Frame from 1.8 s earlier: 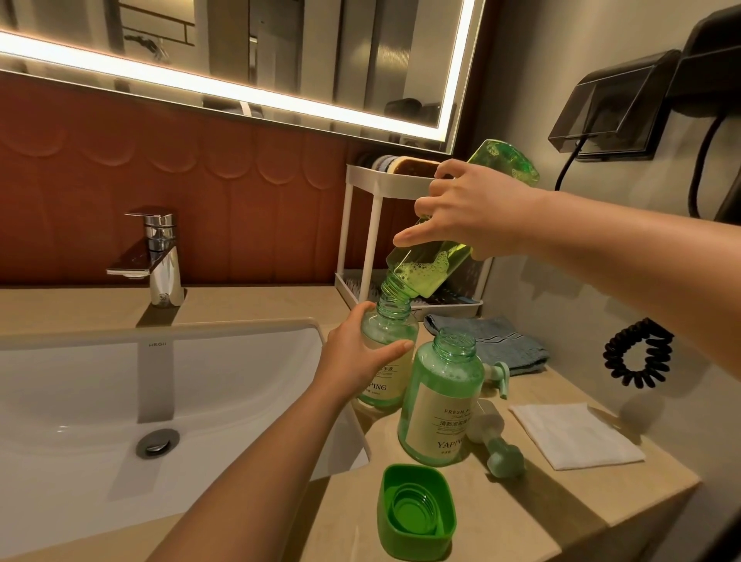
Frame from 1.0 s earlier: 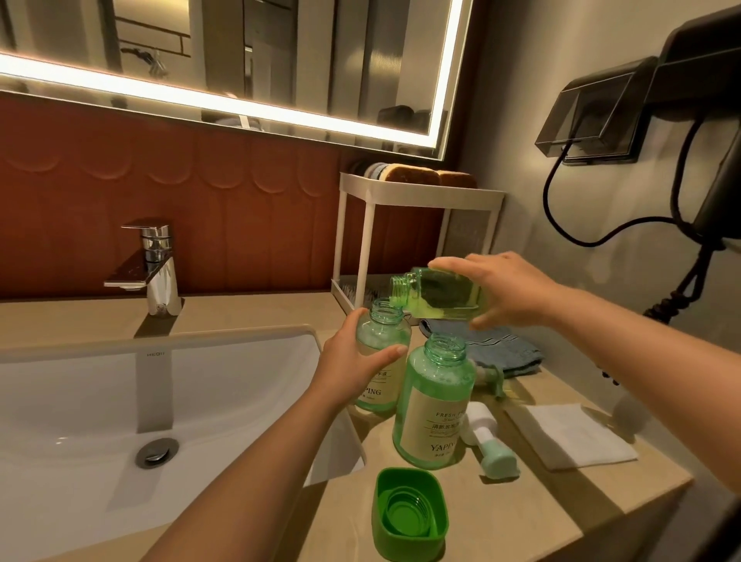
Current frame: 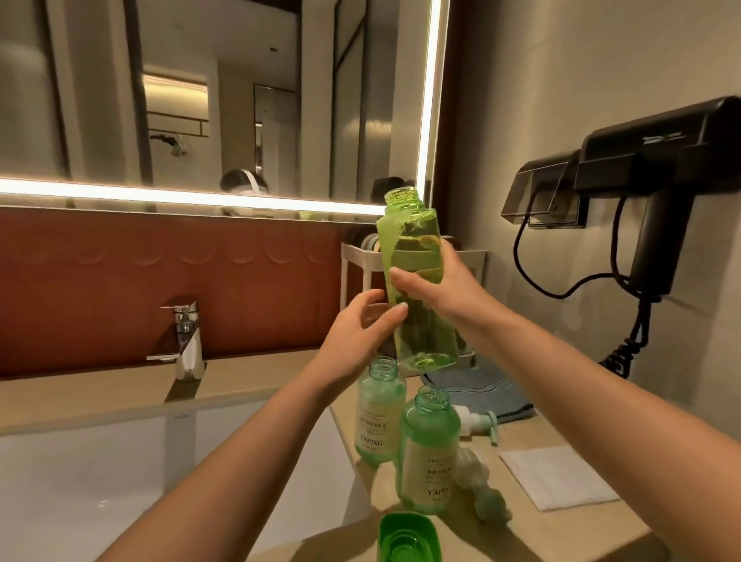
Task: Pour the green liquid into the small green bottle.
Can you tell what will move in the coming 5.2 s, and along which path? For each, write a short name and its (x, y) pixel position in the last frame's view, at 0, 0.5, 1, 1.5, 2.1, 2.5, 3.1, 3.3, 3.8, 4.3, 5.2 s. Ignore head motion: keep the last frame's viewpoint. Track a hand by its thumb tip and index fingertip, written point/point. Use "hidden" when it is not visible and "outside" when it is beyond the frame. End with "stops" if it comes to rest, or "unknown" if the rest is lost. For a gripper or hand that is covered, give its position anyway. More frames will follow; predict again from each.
tall translucent green bottle: (417, 284) (329, 362) (291, 490) (289, 511) (288, 514) (287, 516) stops
bright green square cap: (409, 541) (409, 541) (401, 558) (377, 461) (331, 356) (279, 411) (286, 407) (286, 408) (280, 402) (272, 413) (292, 410)
left hand: (405, 306)/(392, 288) (350, 394)/(335, 363) (309, 555)/(283, 487) outside/(264, 446) (318, 486)/(297, 428) (316, 482)/(294, 421) (313, 485)/(296, 419) (312, 485)/(295, 420) (314, 487)/(297, 420) (314, 484)/(294, 427) (313, 486)/(293, 426)
right hand: (388, 268)/(412, 234) (319, 343)/(320, 323) outside/(357, 496) (346, 475)/(359, 410) (324, 336)/(343, 327) (265, 424)/(262, 359) (293, 432)/(255, 373) (294, 432)/(255, 371) (281, 429)/(245, 361) (198, 436)/(311, 394) (228, 381)/(313, 384)

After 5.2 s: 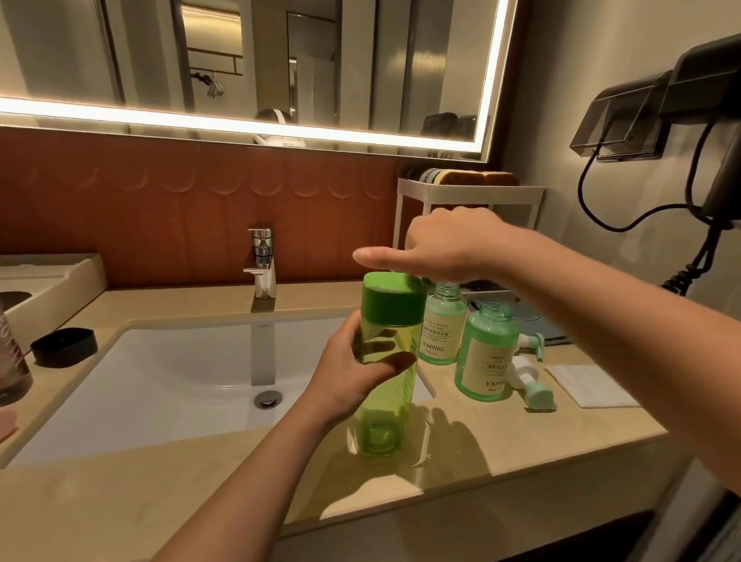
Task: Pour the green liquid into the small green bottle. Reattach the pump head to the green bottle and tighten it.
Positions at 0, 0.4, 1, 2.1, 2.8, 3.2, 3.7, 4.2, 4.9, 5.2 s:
tall translucent green bottle: (387, 378) (387, 377) (385, 379) (392, 303) (414, 279) stops
bright green square cap: (393, 298) (389, 299) (390, 299) (394, 243) (416, 235) stops
left hand: (413, 352)/(394, 310) (415, 351)/(395, 308) (406, 353)/(393, 313) (393, 305)/(384, 280) (421, 278)/(404, 259) (424, 271)/(405, 258) (426, 252)/(409, 241) (491, 346)/(465, 309) (526, 352)/(476, 307) (521, 348)/(488, 314)
right hand: (357, 263)/(412, 277) (348, 286)/(406, 282) (374, 313)/(373, 284) (381, 260)/(378, 225) (411, 248)/(406, 218) (418, 249)/(415, 213) (442, 240)/(440, 205) (554, 328)/(546, 306) (512, 383)/(531, 356) (518, 371)/(529, 362)

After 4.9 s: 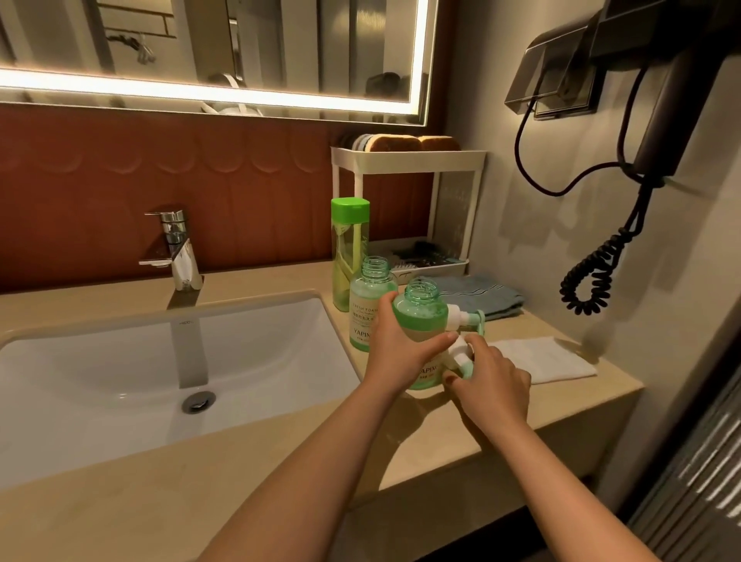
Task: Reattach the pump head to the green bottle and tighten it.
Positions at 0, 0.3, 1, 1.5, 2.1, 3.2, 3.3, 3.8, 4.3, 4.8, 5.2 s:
small green labeled bottle: (420, 335) (418, 342) (396, 352) (398, 352) stops
mint and white pump head: (463, 358) (463, 357) (519, 303) (528, 256) (415, 260) (404, 276) stops
left hand: (454, 334)/(403, 288) (448, 330)/(414, 294) (423, 347)/(393, 301) (423, 347)/(393, 305) (423, 349)/(393, 306) (422, 349)/(394, 305) (423, 350)/(392, 298) (424, 348)/(390, 296) (423, 348)/(394, 303) stops
right hand: (446, 366)/(466, 335) (452, 352)/(464, 341) (515, 297)/(514, 294) (516, 246)/(512, 253) (389, 259)/(406, 246) (373, 307)/(393, 281) (366, 301)/(393, 266) (357, 291)/(384, 265) (378, 291)/(393, 278) (390, 295)/(378, 282) (373, 285)/(370, 262)

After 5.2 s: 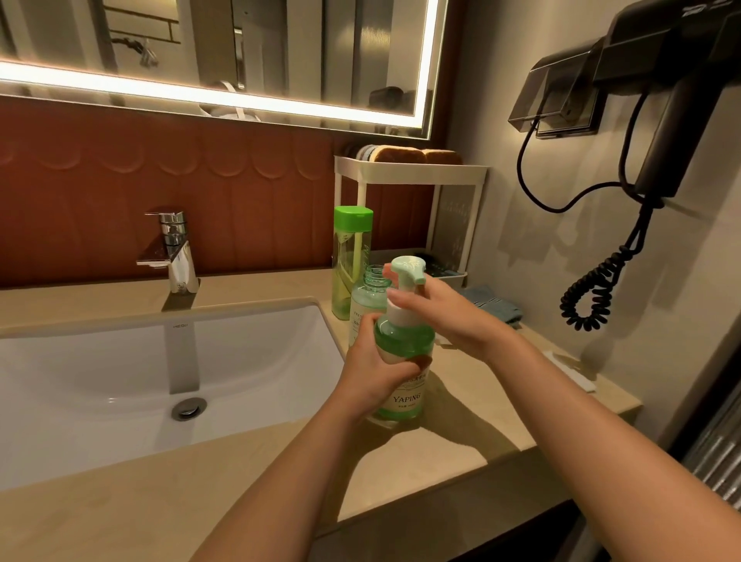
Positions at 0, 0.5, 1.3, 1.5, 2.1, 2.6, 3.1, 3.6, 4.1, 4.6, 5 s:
right hand: (379, 294)/(374, 270) (379, 309)/(400, 282) (401, 307)/(383, 290) (394, 308)/(401, 291) (411, 304)/(402, 270) (384, 300)/(393, 283) (368, 308)/(399, 288) (371, 313)/(391, 292) (381, 321)/(383, 296) (379, 308)/(408, 310) (383, 300)/(413, 303)

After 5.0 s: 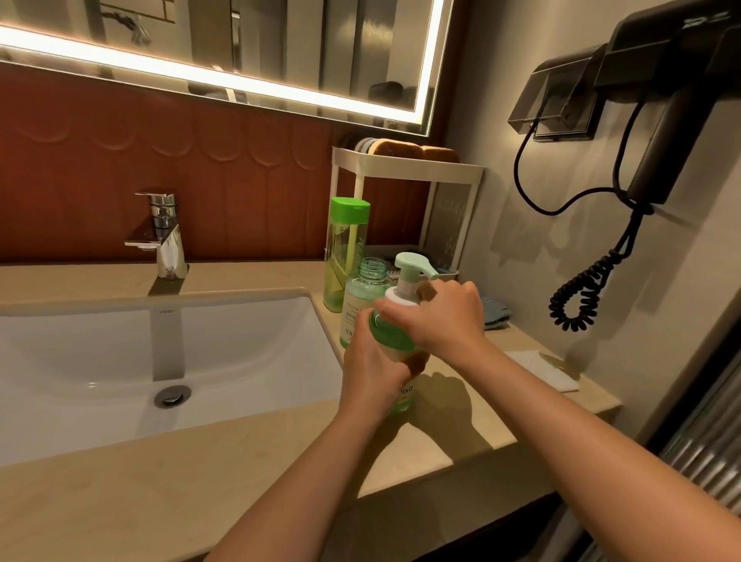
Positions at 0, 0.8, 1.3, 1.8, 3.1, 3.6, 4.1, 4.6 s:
small pale green labeled bottle: (365, 302) (365, 302) (365, 305) (353, 310) (313, 378) (325, 398) (318, 401) (312, 404)
mint and white pump head: (448, 331) (448, 331) (446, 318) (465, 288) (381, 262) (327, 307) (299, 322) (302, 320)
left hand: (429, 352)/(386, 301) (349, 284)/(353, 287) (386, 305)/(362, 273) (374, 299)/(357, 274) (353, 384)/(318, 331) (356, 397)/(325, 349) (352, 396)/(322, 344) (350, 404)/(319, 327)
right hand: (380, 292)/(409, 296) (454, 321)/(451, 311) (429, 337)/(430, 314) (435, 299)/(446, 290) (367, 300)/(333, 246) (307, 336)/(277, 274) (315, 317)/(319, 223) (301, 349)/(299, 305)

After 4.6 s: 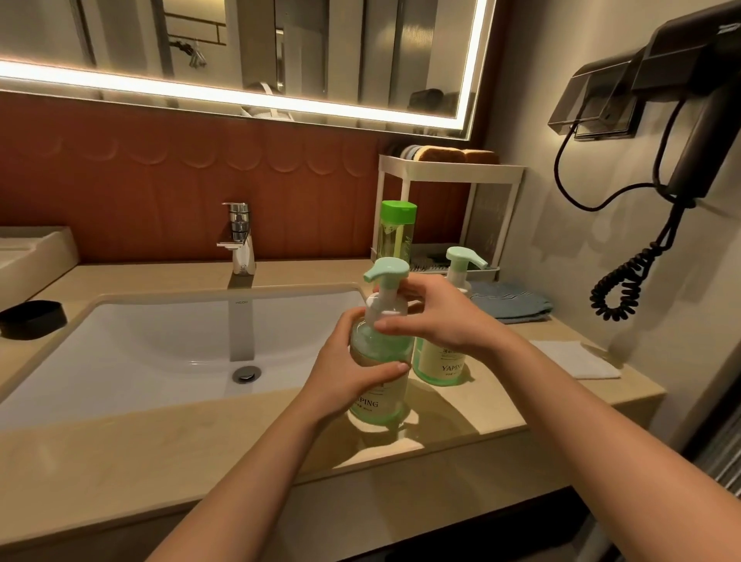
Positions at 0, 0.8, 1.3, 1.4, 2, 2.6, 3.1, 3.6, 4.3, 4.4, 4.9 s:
left hand: (411, 369)/(381, 310) (410, 363)/(383, 312) (405, 365)/(382, 320) (409, 365)/(384, 317) (403, 365)/(381, 313) (405, 365)/(381, 321) (402, 365)/(381, 318) (404, 364)/(383, 316) (404, 372)/(389, 322) (405, 371)/(388, 323) (418, 370)/(385, 315)
right hand: (372, 324)/(367, 290) (353, 302)/(359, 292) (341, 314)/(371, 291) (348, 310)/(362, 290) (351, 310)/(383, 286) (352, 313)/(391, 295) (362, 318)/(377, 299) (374, 322)/(367, 299) (354, 321)/(370, 308) (355, 317)/(376, 309) (371, 308)/(387, 303)

